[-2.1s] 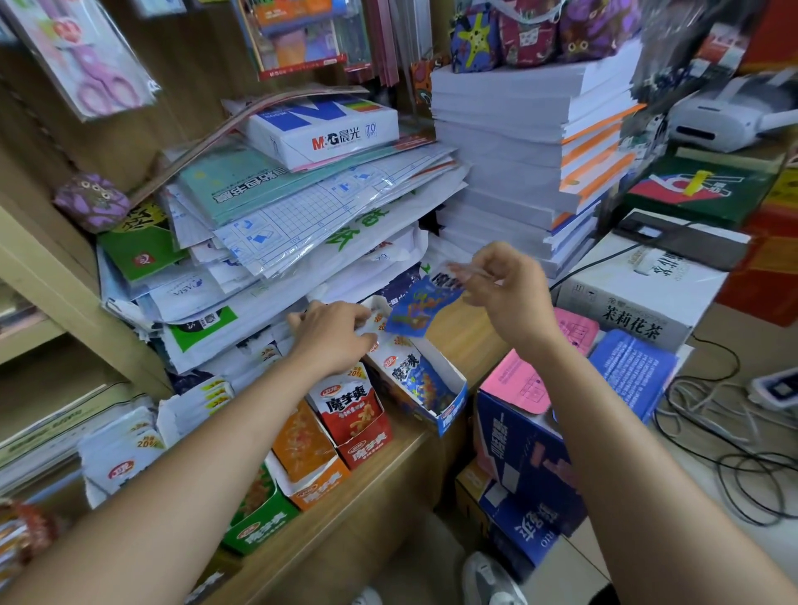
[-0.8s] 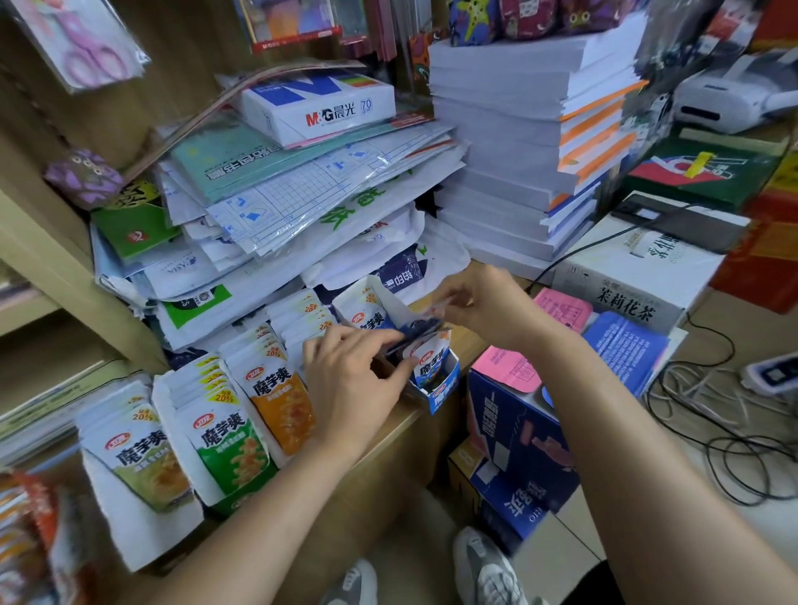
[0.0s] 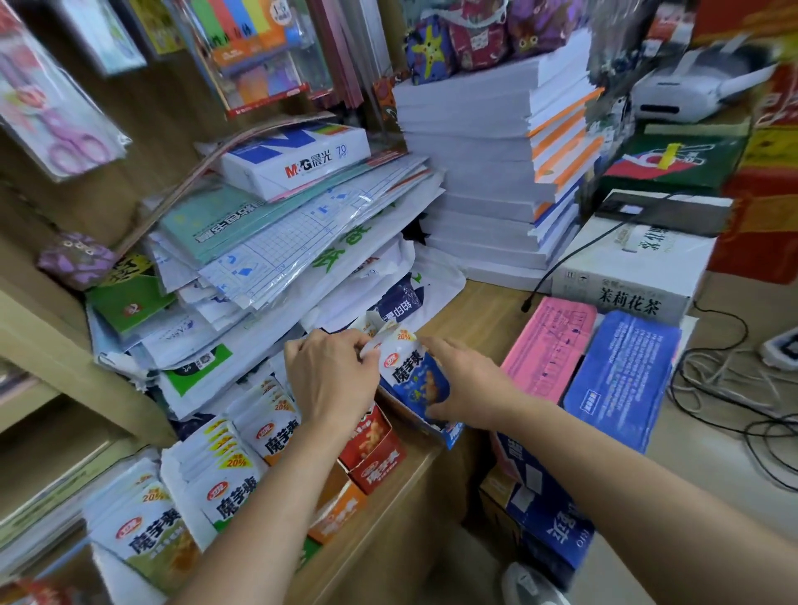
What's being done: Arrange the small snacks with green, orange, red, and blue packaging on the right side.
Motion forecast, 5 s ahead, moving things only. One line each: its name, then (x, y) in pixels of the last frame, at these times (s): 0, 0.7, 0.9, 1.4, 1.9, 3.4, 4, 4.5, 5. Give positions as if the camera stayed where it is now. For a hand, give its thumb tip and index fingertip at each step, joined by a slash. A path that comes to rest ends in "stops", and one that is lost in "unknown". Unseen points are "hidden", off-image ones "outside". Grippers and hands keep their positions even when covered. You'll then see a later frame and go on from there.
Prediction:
blue konjac snack packet: (409, 371) (384, 375) (381, 369) (384, 376) (393, 390) (399, 390) (399, 390) (404, 293) (389, 285)
blue konjac snack packet: hidden hidden hidden hidden hidden (358, 347) (364, 347) (371, 356) (400, 372)
blue snack display box: (421, 405) (390, 404) (389, 406) (399, 414) (402, 397) stops
left hand: (370, 338)/(369, 340) (349, 337)/(342, 333) (335, 325)/(332, 328) (351, 335)/(342, 352) (347, 337)/(341, 352) (345, 337)/(341, 352) (356, 337)/(341, 347) (356, 327)/(345, 343) (374, 352)/(372, 356)
right hand: (424, 413)/(419, 332) (404, 442)/(388, 355) (416, 434)/(390, 355) (402, 394)/(392, 354) (386, 365)/(375, 336) (363, 330)/(364, 324) (390, 366)/(393, 354) (437, 263)/(450, 263) (424, 254)/(416, 262)

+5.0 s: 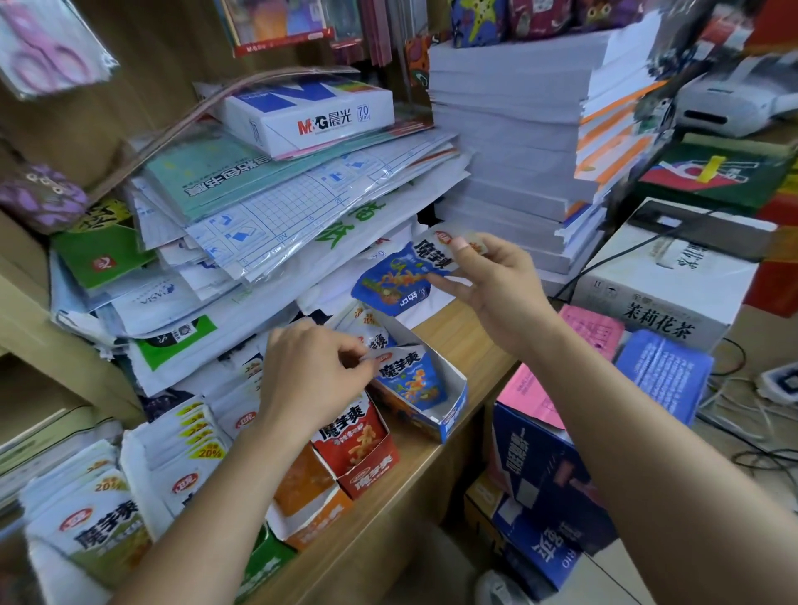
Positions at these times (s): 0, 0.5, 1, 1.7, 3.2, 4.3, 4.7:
blue konjac snack packet: (407, 273) (404, 365) (410, 370) (388, 361) (382, 368) (386, 378) (377, 364)
blue snack display box: (418, 389) (418, 389) (418, 389) (398, 397) (401, 401) (401, 399) (394, 380)
left hand: (381, 346)/(377, 351) (378, 343)/(364, 340) (385, 342)/(377, 354) (360, 330)/(351, 330) (371, 324)/(359, 313) (350, 441)/(342, 394) (363, 496)/(353, 438)
right hand: (451, 243)/(441, 250) (389, 312)/(395, 324) (402, 339)/(391, 332) (404, 430)/(392, 362) (396, 467)/(392, 409) (406, 458)/(386, 384) (409, 444)/(382, 367)

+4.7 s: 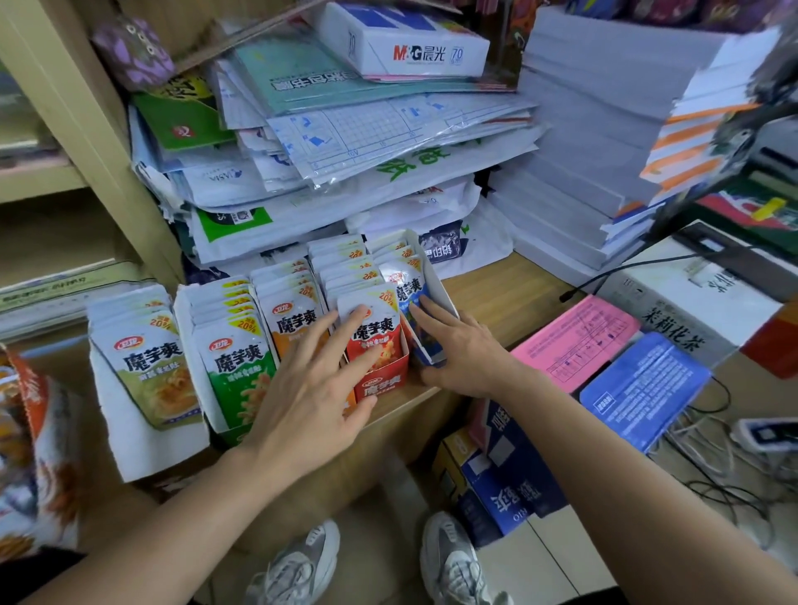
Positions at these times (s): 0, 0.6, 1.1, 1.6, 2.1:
blue snack display box: (421, 312) (429, 327) (426, 323) (425, 335) (425, 335)
green snack display box: (237, 372) (237, 372) (237, 372) (237, 372) (255, 407)
left hand: (373, 397)/(376, 348) (343, 402)/(358, 369) (356, 409)/(366, 369) (258, 477)/(234, 416) (262, 506)/(244, 422)
right hand: (419, 371)/(412, 299) (451, 337)/(442, 315) (443, 335)/(446, 304) (318, 455)/(304, 394) (322, 457)/(307, 395)

